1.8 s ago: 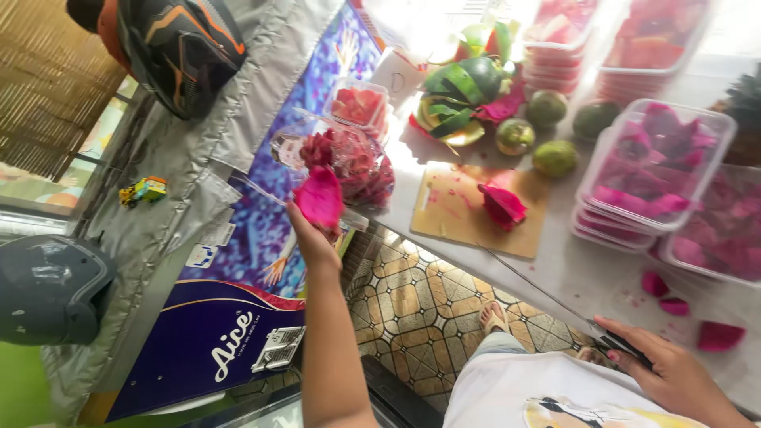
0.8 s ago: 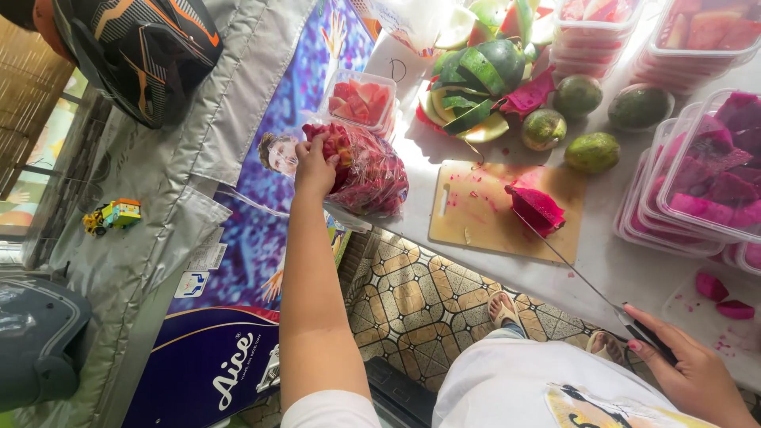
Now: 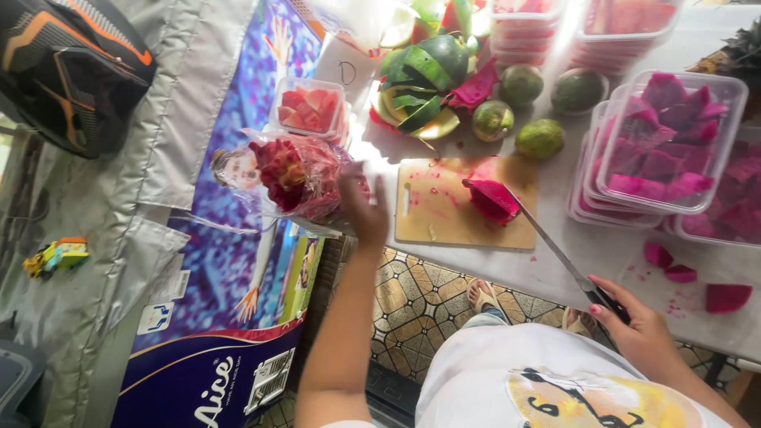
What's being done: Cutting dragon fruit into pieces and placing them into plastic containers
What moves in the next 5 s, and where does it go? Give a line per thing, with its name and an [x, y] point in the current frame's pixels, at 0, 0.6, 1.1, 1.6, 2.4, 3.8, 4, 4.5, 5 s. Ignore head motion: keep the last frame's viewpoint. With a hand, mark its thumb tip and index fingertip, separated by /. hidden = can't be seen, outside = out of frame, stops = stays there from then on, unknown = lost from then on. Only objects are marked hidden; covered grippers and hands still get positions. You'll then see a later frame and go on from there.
black-handled kitchen knife: [567, 264] [576, 275] [568, 267] [576, 274] [569, 274] [541, 280] [541, 278] stops
dragon fruit wedge with skin: [492, 200] [499, 204] [480, 211] [448, 216] [454, 227] [431, 237] [431, 235] stops
left hand: [375, 173]/[364, 163] [479, 177]/[471, 196] [441, 200]/[467, 200] [417, 216]/[428, 198] [422, 224]/[432, 205] [393, 236]/[424, 222] [394, 236]/[424, 222] [394, 231]/[427, 217] [397, 230]/[430, 222]
right hand: [595, 309]/[592, 280] [597, 306]/[590, 285] [589, 295]/[577, 269] [619, 319]/[605, 280] [618, 322]/[602, 280] [581, 310]/[564, 281] [580, 310]/[564, 284] [583, 307]/[570, 278] [585, 308]/[569, 279]

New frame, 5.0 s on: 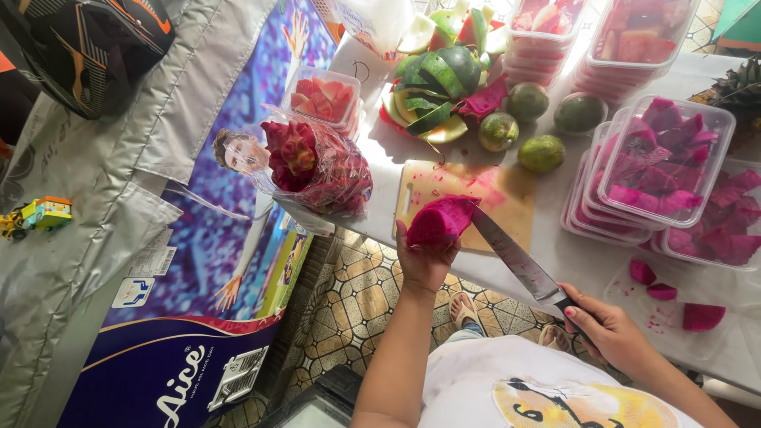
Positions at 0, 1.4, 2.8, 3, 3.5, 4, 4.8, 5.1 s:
black-handled kitchen knife: [535, 279] [742, 369] [737, 390] [736, 388] [714, 378] [721, 381] [716, 387] [708, 388]
dragon fruit wedge with skin: [440, 222] [570, 281] [610, 303] [611, 300] [627, 299] [610, 300] [641, 294] [630, 300]
left hand: [399, 222]/[432, 217] [547, 255]/[575, 268] [619, 309]/[600, 295] [610, 307]/[606, 289] [625, 305]/[619, 289] [617, 296]/[602, 294] [632, 304]/[630, 289] [638, 304]/[619, 299]
right hand: [572, 313]/[558, 285] outside outside outside outside outside outside/[759, 408] outside/[750, 407]

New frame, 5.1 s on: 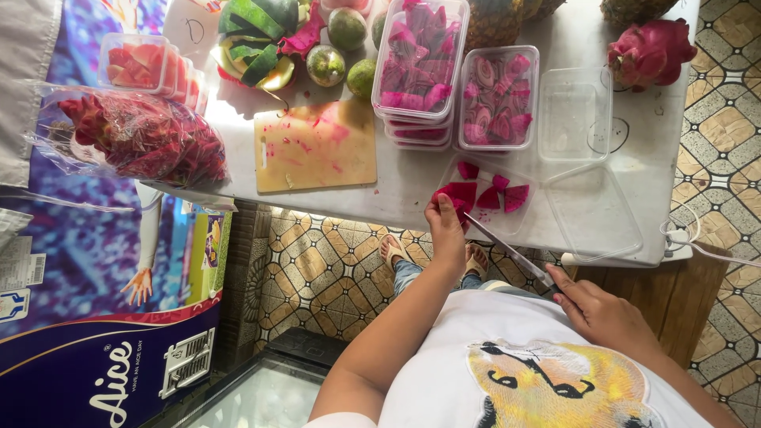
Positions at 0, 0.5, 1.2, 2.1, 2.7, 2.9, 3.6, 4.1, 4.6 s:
black-handled kitchen knife: [520, 258] [532, 261] [527, 275] [476, 233] [362, 190] [358, 173] [350, 153] stops
dragon fruit wedge with skin: [455, 199] [464, 194] [460, 194] [349, 207] [3, 118] [75, 108] [81, 118] stops
left hand: [438, 198]/[445, 199] [427, 205]/[444, 191] [444, 200]/[447, 195] [322, 227]/[350, 206] outside/[15, 121] [78, 92]/[58, 117] [87, 161]/[84, 154] [101, 148]/[96, 144] [44, 170]/[42, 173]
right hand: [558, 304]/[549, 264] [581, 315]/[571, 273] [563, 320]/[555, 281] [515, 272]/[505, 240] [389, 217]/[383, 193] [383, 205]/[381, 182] [376, 171]/[357, 156] [457, 217]/[454, 200] [532, 208]/[551, 191]

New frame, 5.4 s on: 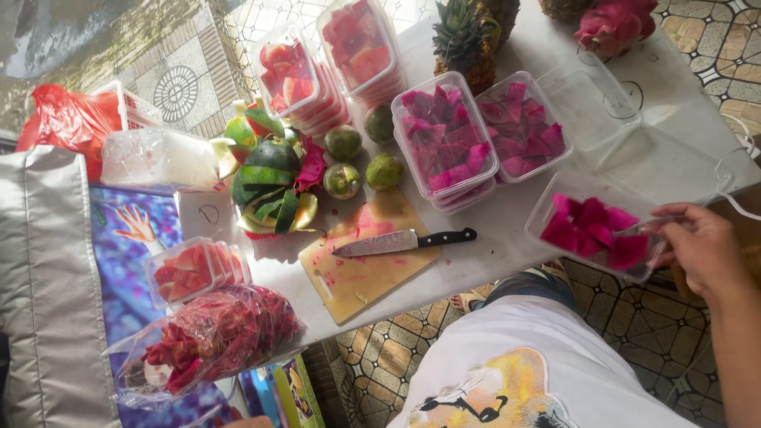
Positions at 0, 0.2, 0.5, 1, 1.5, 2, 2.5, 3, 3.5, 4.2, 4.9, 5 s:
black-handled kitchen knife: [404, 243] [404, 243] [404, 243] [404, 243] [404, 243] [404, 243] [404, 243] [404, 237] [441, 244] [425, 261] [397, 257] [396, 260]
clear plastic container with a few dragon fruit pieces: [593, 228] [573, 164] [528, 121] [524, 132] stops
whole pink dragon fruit: [616, 24] [616, 24] [616, 24] [612, 15] [622, 16] [598, 131] [371, 289] [360, 277] [367, 269] [367, 261] [361, 262] [359, 262]
right hand: [659, 227]/[655, 214] [631, 183]/[637, 167] [580, 150]/[589, 135] [627, 20]/outside [594, 34]/outside [571, 170]/[653, 115] [404, 304]/[358, 297] [453, 257]/[431, 231] [480, 276]/[479, 255] [470, 279]/[477, 266] [437, 278]/[445, 268] [430, 277]/[439, 269]

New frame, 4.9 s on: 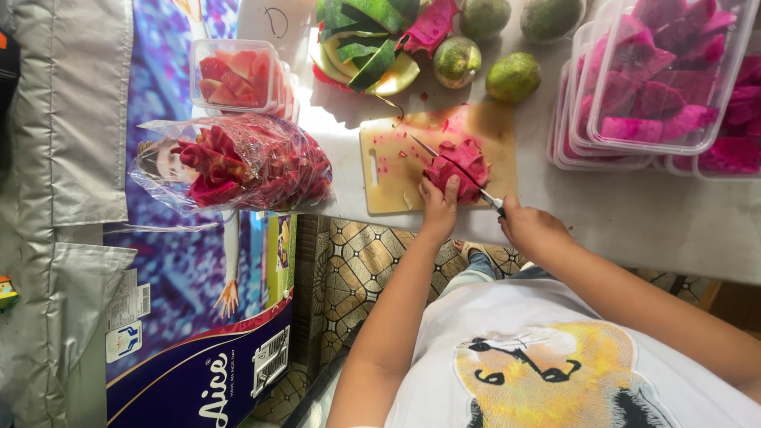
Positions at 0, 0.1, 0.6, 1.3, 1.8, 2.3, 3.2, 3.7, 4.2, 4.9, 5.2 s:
black-handled kitchen knife: [472, 182] [468, 183] [474, 187] [492, 175] [479, 182] [432, 244] [459, 210] [473, 204] [476, 200] [473, 199] [465, 194]
whole pink dragon fruit: [458, 170] [457, 170] [431, 196] [434, 197] [401, 209] [401, 209] [401, 209] [401, 209] [419, 189] stops
left hand: [456, 178]/[430, 174] [458, 180]/[432, 176] [407, 195]/[410, 193] [407, 190]/[410, 189] [172, 215]/[209, 226] [177, 184]/[187, 193] [158, 214]/[196, 203] [318, 212]/[321, 211] [409, 188]/[410, 180] [415, 194]/[409, 179] [414, 194]/[410, 177]
right hand: [501, 223]/[513, 217] [492, 219]/[504, 215] [505, 216]/[516, 212] [522, 209]/[532, 205] [510, 217]/[520, 208] [469, 254]/[469, 243] [494, 230]/[502, 221] [508, 243]/[517, 231] [506, 235]/[520, 229] [505, 234]/[519, 231] [497, 225]/[507, 220]

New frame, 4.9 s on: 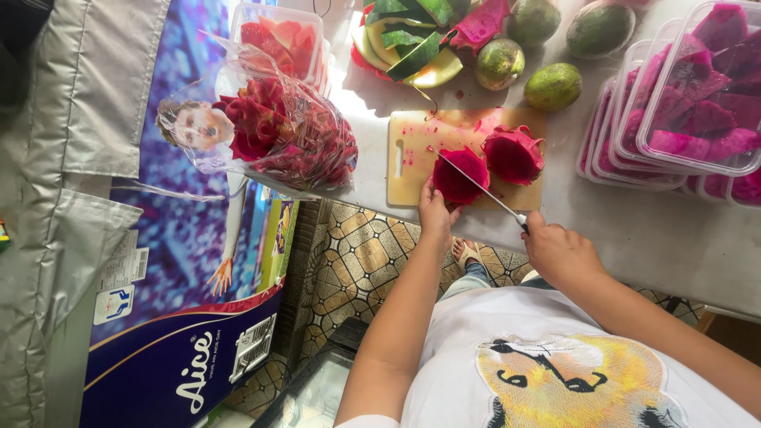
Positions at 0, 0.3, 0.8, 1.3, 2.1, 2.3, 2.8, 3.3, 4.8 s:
black-handled kitchen knife: [497, 200] [487, 195] [488, 192] [484, 189] [477, 186] stops
whole pink dragon fruit: [460, 176] [459, 172] [457, 182] [447, 189] [415, 204] [417, 208] [428, 224] [436, 243] [422, 254]
left hand: [434, 190]/[429, 175] [434, 190]/[431, 174] [456, 160]/[443, 172] [456, 178]/[437, 186] [402, 195]/[430, 191] [404, 195]/[432, 188] [407, 201]/[438, 194] [416, 209]/[452, 206] [405, 220]/[433, 224]
right hand: [526, 238]/[539, 237] [515, 230]/[525, 226] [516, 227]/[525, 219] [516, 217]/[525, 199] [485, 199]/[476, 191] [483, 204]/[476, 195] [491, 212]/[491, 194] [476, 237]/[471, 216] [468, 245]/[461, 226]

